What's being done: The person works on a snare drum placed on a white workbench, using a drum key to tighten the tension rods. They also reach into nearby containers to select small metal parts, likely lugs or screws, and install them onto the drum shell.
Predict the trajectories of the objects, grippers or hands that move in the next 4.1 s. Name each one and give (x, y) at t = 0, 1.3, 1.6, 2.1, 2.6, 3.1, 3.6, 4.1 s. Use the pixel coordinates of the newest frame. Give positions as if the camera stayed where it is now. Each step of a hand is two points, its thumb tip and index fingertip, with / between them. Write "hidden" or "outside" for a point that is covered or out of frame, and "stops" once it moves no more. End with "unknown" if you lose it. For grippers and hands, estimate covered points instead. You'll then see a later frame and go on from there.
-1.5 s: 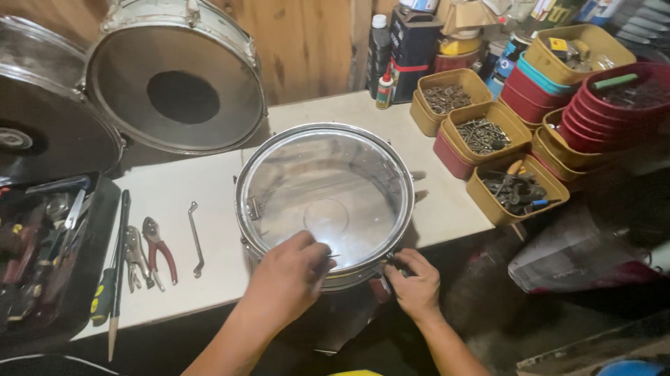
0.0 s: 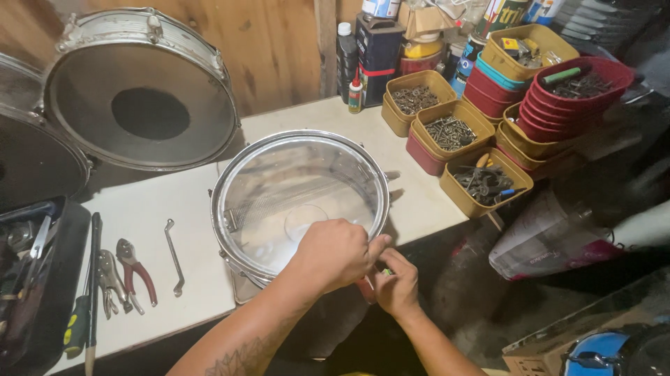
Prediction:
left hand: (387, 240)/(350, 257) (373, 259)/(350, 256) (380, 227)/(367, 230) (388, 186)/(388, 183) (385, 184)/(388, 184) (387, 186)/(390, 188) (388, 183)/(391, 187) (392, 186)/(393, 182)
right hand: (366, 263)/(367, 261) (365, 275)/(368, 272) (395, 233)/(394, 235) (385, 203)/(382, 194) (385, 223)/(385, 210) stops

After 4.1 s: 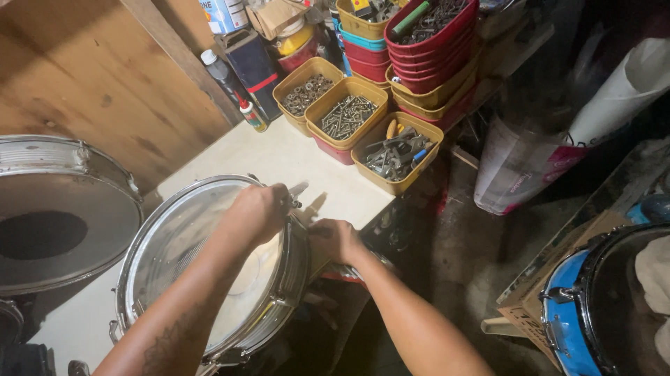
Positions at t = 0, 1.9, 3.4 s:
chrome snare drum with clear head: (213, 270) (209, 271) (192, 253)
left hand: (286, 210)/(287, 204) (194, 373)/(187, 351) (116, 295)/(139, 317)
right hand: (309, 239)/(307, 225) (303, 230)/(299, 219) (272, 221)/(301, 235)

